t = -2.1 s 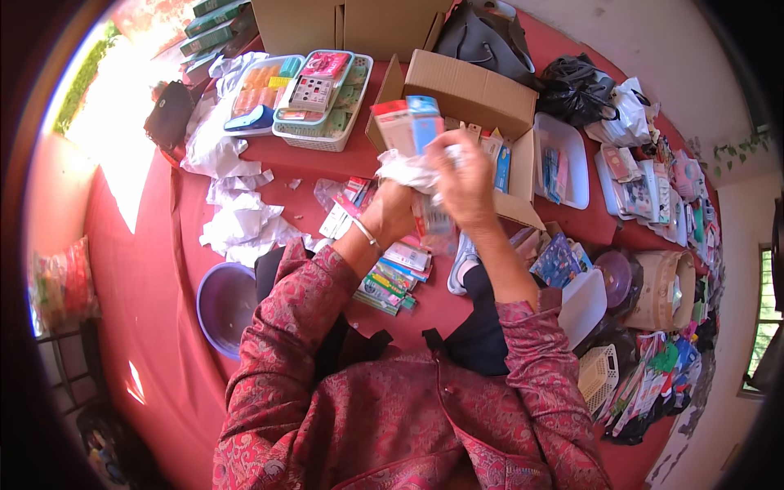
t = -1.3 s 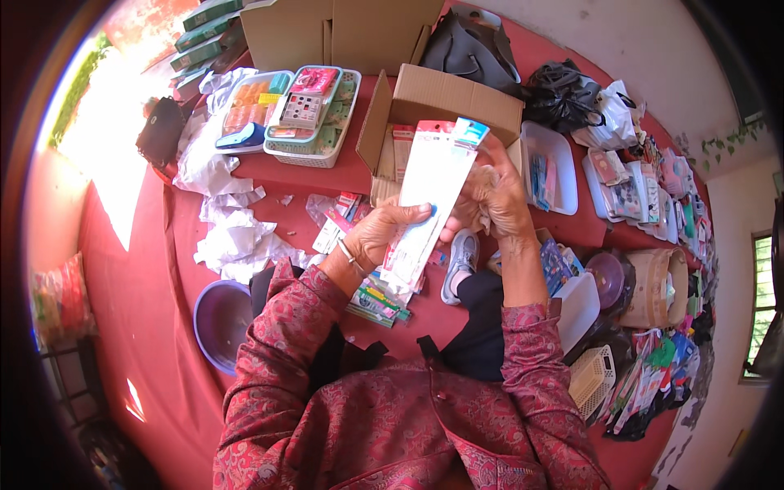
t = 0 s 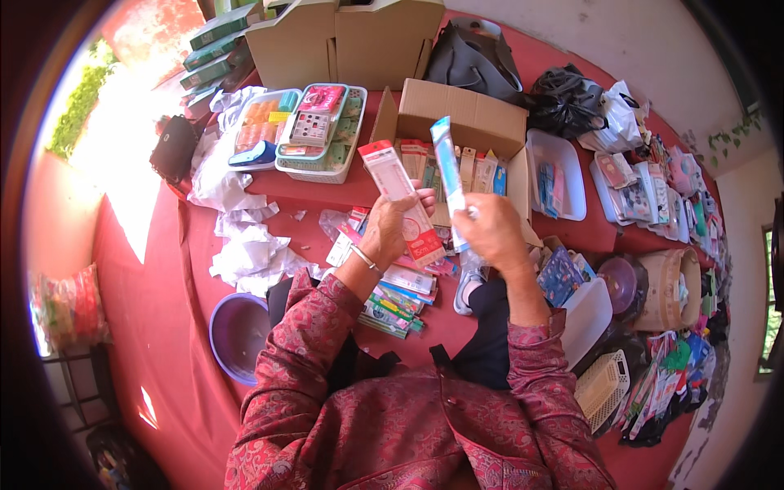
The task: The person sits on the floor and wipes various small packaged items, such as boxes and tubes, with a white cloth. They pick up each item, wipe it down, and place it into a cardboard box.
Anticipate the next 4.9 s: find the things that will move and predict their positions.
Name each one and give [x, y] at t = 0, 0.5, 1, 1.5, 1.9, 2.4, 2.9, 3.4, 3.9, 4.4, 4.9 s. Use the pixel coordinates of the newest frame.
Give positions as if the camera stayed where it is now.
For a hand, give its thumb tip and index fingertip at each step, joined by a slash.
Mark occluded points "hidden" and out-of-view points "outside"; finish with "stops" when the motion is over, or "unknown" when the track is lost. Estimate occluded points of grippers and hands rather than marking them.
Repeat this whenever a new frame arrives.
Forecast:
white wiping cloth: [472, 239] [478, 253] [473, 236] [447, 199] [443, 203] [462, 179] [400, 219] [435, 311] [443, 308] [452, 304] [465, 298]
red ruler packet: [402, 203] [422, 215] [487, 164] [428, 159] [415, 168] stops
blue ruler packet: [451, 184] [404, 185] [461, 159] [428, 162] [426, 167] [426, 168] [425, 169] [424, 170] [424, 170] [424, 170] hidden
bunch of red and white ruler packets: hidden [407, 278] [407, 278] [407, 278] [407, 278] [407, 278] [407, 278] [407, 278] [395, 276] [402, 272] [411, 247]
left hand: [414, 189]/[419, 183] [417, 194]/[433, 182] [398, 170]/[421, 164] [373, 187]/[388, 186] [385, 197]/[393, 193] [346, 176]/[356, 174] [391, 199]/[415, 202] [328, 171]/[343, 164] [311, 183]/[323, 174] [327, 174]/[342, 168] [337, 168]/[347, 162]
right hand: [459, 211]/[461, 213] [459, 202]/[468, 214] [461, 169]/[462, 176] [420, 167]/[429, 175] [418, 178]/[437, 174] [467, 129]/[464, 146] [408, 185]/[403, 179] [435, 297]/[429, 296] [417, 279]/[420, 276] [428, 272]/[429, 272] [438, 271]/[433, 271]

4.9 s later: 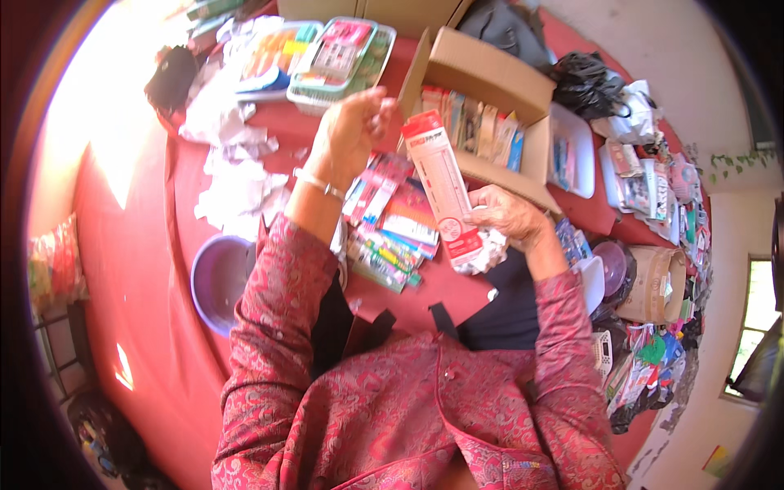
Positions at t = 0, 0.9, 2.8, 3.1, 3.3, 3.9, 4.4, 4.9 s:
white wiping cloth: [489, 251] [544, 136] [500, 210] [465, 220] [462, 219] [470, 214] [482, 198] [494, 203]
bunch of red and white ruler packets: [442, 190] [467, 159] [411, 131] [438, 139] [435, 138] [441, 132] [447, 121] [432, 139]
left hand: [372, 96]/[382, 92] [474, 168]/[479, 152] [387, 112]/[417, 110] [421, 115]/[450, 121] [452, 139]/[444, 126] [421, 114]/[446, 116] [393, 103]/[418, 103] [439, 140]/[444, 123]
right hand: [464, 220]/[456, 220] [563, 122]/[564, 119] [489, 167]/[482, 176] [451, 171]/[444, 177] [442, 176]/[446, 175] [465, 158]/[453, 164] [495, 147]/[485, 153] [494, 150]/[488, 164]

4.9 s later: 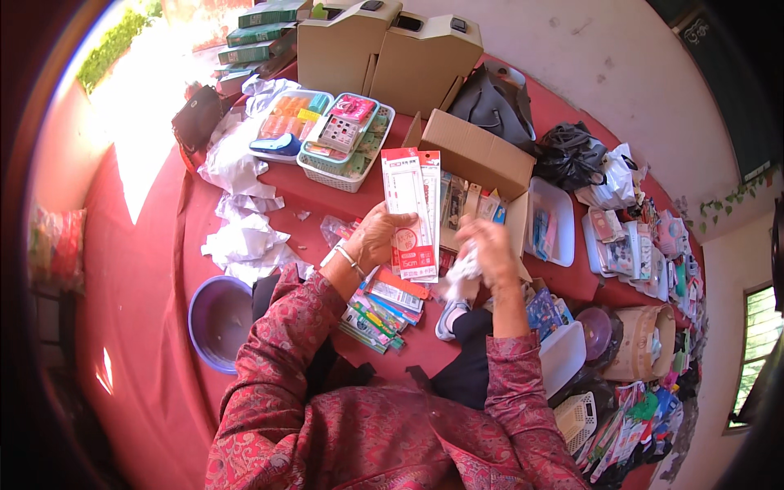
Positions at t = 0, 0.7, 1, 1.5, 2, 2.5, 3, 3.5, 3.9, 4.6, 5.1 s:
white wiping cloth: [463, 272] [490, 208] [475, 200] [425, 228] [467, 259] [476, 267] [445, 281] [457, 284] [455, 287] [463, 213] [468, 264]
bunch of red and white ruler packets: [410, 214] [427, 249] [413, 258] [397, 216] [388, 196] [404, 209] [414, 228] [420, 227] [418, 236] [415, 238] [395, 205]
left hand: [417, 216]/[423, 201] [407, 266]/[424, 257] [420, 271]/[430, 253] [407, 222]/[416, 203] [393, 197]/[396, 180] [417, 208]/[424, 189] [422, 219]/[440, 217] [411, 206]/[441, 218] [430, 236]/[443, 222] [423, 225]/[438, 224] [397, 189]/[416, 178]
right hand: [464, 225]/[460, 237] [494, 210]/[495, 202] [490, 202]/[487, 194] [424, 227]/[421, 223] [468, 225]/[462, 234] [462, 233]/[454, 239] [425, 247]/[433, 260] [437, 248]/[441, 258] [445, 242]/[454, 261] [479, 209]/[477, 204] [462, 230]/[454, 243]

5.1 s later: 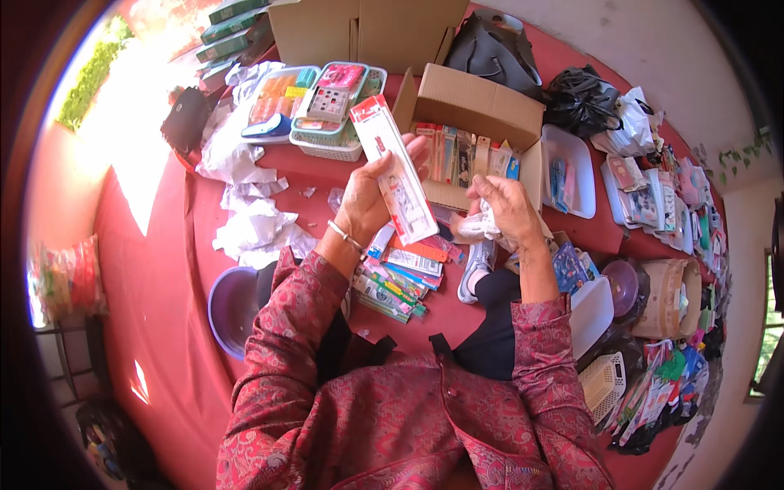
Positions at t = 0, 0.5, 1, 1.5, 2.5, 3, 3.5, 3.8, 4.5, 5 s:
white wiping cloth: [478, 224] [531, 215] [566, 209] [507, 199] [510, 172] [398, 195] [451, 287] [430, 292] hidden hidden
bunch of red and white ruler packets: [393, 169] [403, 182] [557, 155] [492, 174] [495, 165] stops
left hand: [389, 152]/[410, 137] [410, 175]/[432, 177] [417, 168]/[435, 173] [421, 189]/[431, 192] [428, 178]/[433, 165] [408, 191]/[409, 195] [357, 164]/[370, 158] [353, 171]/[364, 164] [362, 174]/[375, 170] [368, 173]/[382, 173]
right hand: [467, 188]/[461, 203] [408, 212]/[414, 208] [548, 171]/[550, 175] [492, 181]/[500, 180] [513, 128]/[507, 140] [407, 173]/[408, 175] [442, 273]/[447, 271] [431, 273]/[432, 270] [424, 268]/[427, 263] [434, 251]/[436, 253]

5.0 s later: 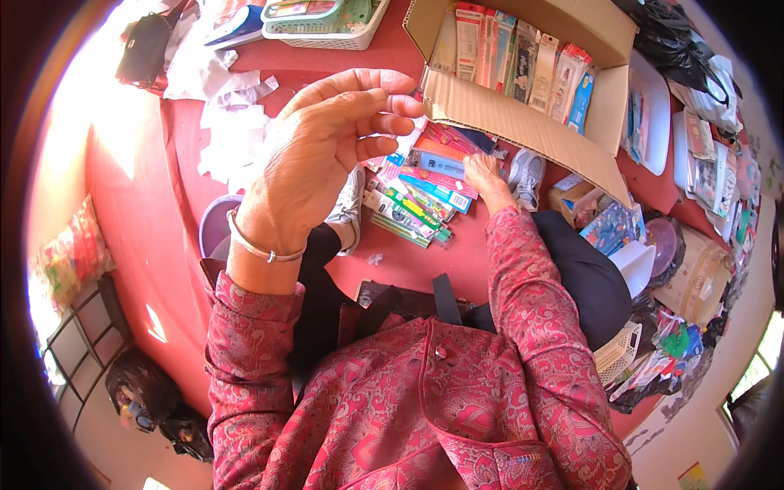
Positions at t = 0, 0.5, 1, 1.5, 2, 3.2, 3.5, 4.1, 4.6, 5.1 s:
white wiping cloth: hidden hidden [521, 241] [502, 229] [543, 223] [562, 224] [465, 100] [464, 122] [506, 227] [565, 222]
red and white ruler packet: hidden hidden [468, 183] [419, 49] [519, 78] [477, 104] [498, 196] [415, 70] [470, 81] [469, 70]
white panda-print packet: hidden hidden hidden hidden [475, 81] [422, 86] [467, 167] [381, 57] [416, 57] [445, 109]
translucent lavender-blue packet: [441, 164] [450, 171] [465, 184] [429, 60] [447, 54] hidden hidden hidden hidden hidden
left hand: [373, 87]/[404, 83] [395, 87]/[425, 86] [382, 58]/[409, 53] [477, 103]/[469, 67] [476, 85]/[513, 81] [489, 131]/[510, 82] [506, 204]/[529, 150] [422, 70]/[468, 74] [460, 76]/[484, 71] [474, 97]/[492, 85]
right hand: [468, 164]/[470, 166] [442, 208]/[446, 205] [498, 209]/[499, 196] [490, 152]/[508, 145] [549, 150]/[554, 159] [574, 138]/[569, 157] [524, 103]/[525, 90] [425, 169]/[428, 159] [494, 159]/[497, 155] [506, 162]/[523, 114]

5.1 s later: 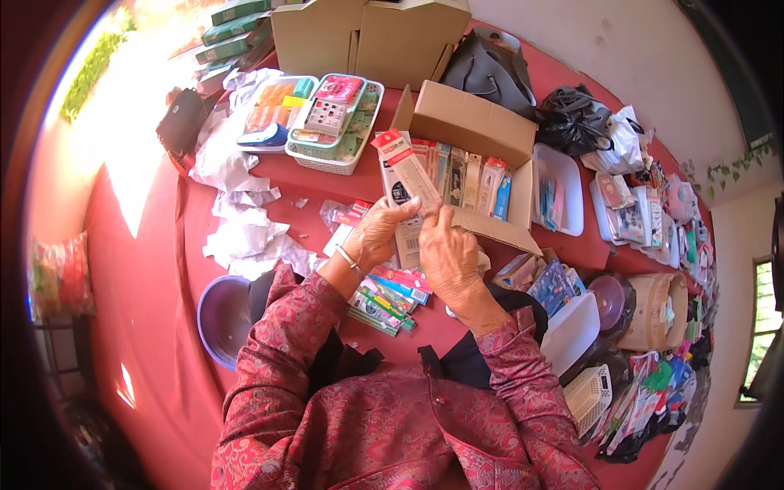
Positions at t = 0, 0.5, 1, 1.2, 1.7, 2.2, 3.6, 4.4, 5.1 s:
white wiping cloth: [478, 261] [421, 200] [471, 256] [472, 257] [539, 251] [508, 233] [531, 223] [449, 230] [479, 231]
red and white ruler packet: [413, 184] [443, 272] [390, 191] [404, 187] [534, 180] [502, 191] [501, 197] hidden hidden
white panda-print packet: [402, 206] [414, 264] [372, 215] [385, 210] [402, 190] [394, 194] [401, 195] [423, 198] [466, 211]
translucent lavender-blue packet: hidden hidden hidden hidden hidden hidden hidden [405, 233] [415, 219]
left hand: [415, 197]/[426, 191] [425, 245]/[436, 237] [382, 196]/[388, 188] [397, 194]/[404, 185] [413, 188]/[419, 181] [407, 191]/[412, 187] [415, 192]/[421, 189] [427, 220]/[435, 205] [428, 213]/[440, 213]
right hand: [437, 233]/[442, 204] [429, 197]/[433, 183] [409, 237]/[420, 223] [424, 235]/[431, 223] [532, 205]/[528, 205] [502, 195]/[502, 200] [503, 213]/[502, 212] [418, 190]/[450, 189] [473, 191]/[461, 196]

